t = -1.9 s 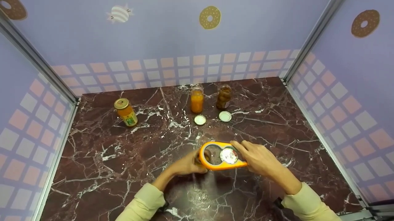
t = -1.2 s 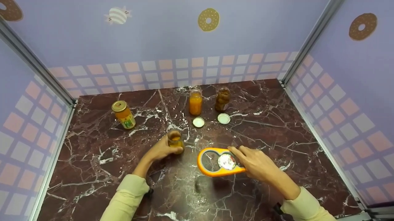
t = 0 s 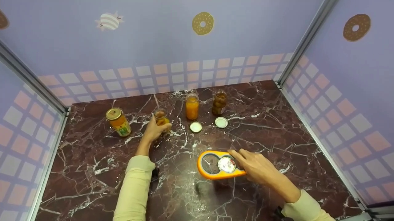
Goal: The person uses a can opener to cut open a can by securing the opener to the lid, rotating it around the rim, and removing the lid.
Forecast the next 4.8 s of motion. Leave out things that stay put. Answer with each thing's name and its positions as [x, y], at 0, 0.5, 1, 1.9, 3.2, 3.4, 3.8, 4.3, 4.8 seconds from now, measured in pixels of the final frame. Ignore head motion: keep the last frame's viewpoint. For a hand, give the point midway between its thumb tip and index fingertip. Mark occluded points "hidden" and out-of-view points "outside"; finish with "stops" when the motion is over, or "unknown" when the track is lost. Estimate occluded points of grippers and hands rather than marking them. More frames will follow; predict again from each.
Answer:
orange and gray jar opener: [225, 165] [225, 164] [226, 163] [224, 163] [221, 167] [219, 168] [218, 172] stops
short glass jar of yellow fruit: [163, 121] [165, 114] stops
white patterned jar lid: [227, 165] [227, 164] [228, 163] [226, 163] [223, 167] [222, 168] [220, 172] stops
left hand: [165, 117] [166, 112] [167, 109] [159, 119] [211, 163] [211, 165] [214, 171] stops
right hand: [233, 157] [234, 157] [234, 156] [232, 156] [230, 158] [229, 161] [226, 166] stops

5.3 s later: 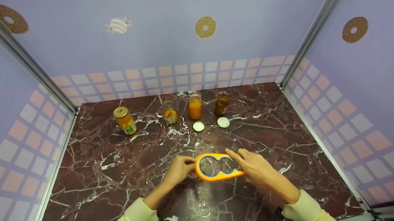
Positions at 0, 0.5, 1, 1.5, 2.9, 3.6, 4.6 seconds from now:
white patterned jar lid: [206, 166] [175, 135] stops
left hand: [198, 161] [175, 137] [172, 133] [175, 134] [150, 128] [118, 128] [123, 114]

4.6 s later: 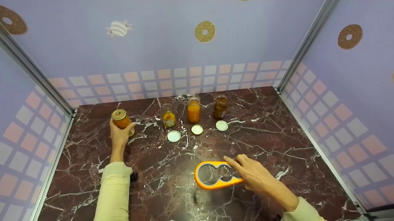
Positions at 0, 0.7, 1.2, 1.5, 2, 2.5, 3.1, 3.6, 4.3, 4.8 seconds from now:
orange and gray jar opener: [222, 174] [222, 173] [224, 172] [224, 170] [226, 170] [227, 168] [228, 166] [228, 164] [225, 164] [220, 168]
tall jar of orange fruit with green label: [124, 124] [123, 124] [124, 127] [126, 132] [130, 142] [145, 155] [169, 169] [192, 173] [210, 175] [214, 176]
gold metal jar lid: [119, 114] [118, 114] [120, 118] [121, 124] [126, 133] [141, 147] [168, 161] [192, 166] [212, 167] [218, 169]
left hand: [121, 117] [123, 118] [124, 121] [126, 126] [131, 135] [146, 148] [171, 163] [193, 168] [213, 169] [220, 172]
right hand: [231, 164] [231, 163] [233, 162] [234, 162] [236, 162] [237, 159] [238, 158] [238, 157] [234, 156] [229, 161]

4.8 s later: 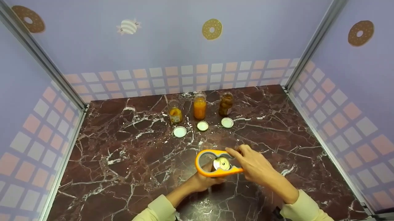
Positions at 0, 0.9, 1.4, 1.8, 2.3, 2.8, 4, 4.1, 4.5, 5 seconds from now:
right hand: [233, 156] [231, 155] [230, 156] [231, 156] [231, 156] [232, 157] [225, 159] [224, 159] [223, 157] [232, 154]

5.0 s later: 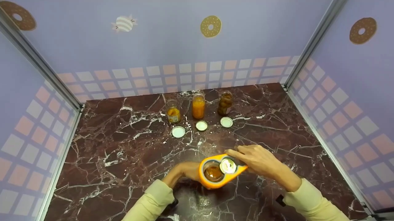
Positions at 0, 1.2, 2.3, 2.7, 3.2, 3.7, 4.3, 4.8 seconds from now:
tall jar of orange fruit with green label: [212, 176] [163, 159] [143, 122] [141, 117] stops
left hand: [213, 178] [167, 157] [144, 119] [142, 114] [142, 113] [137, 114] [130, 121] [157, 130]

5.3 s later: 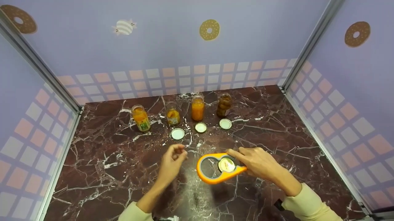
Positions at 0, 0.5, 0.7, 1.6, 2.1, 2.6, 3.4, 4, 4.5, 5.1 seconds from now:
gold metal jar lid: [227, 165] [225, 165] [225, 166] [225, 169] [223, 169] [212, 172] [151, 147] [141, 138] [148, 138] [148, 139]
left hand: [184, 148] [208, 164] [213, 167] [220, 169] [220, 168] [208, 169] [149, 146] [142, 138] [149, 139] [148, 140]

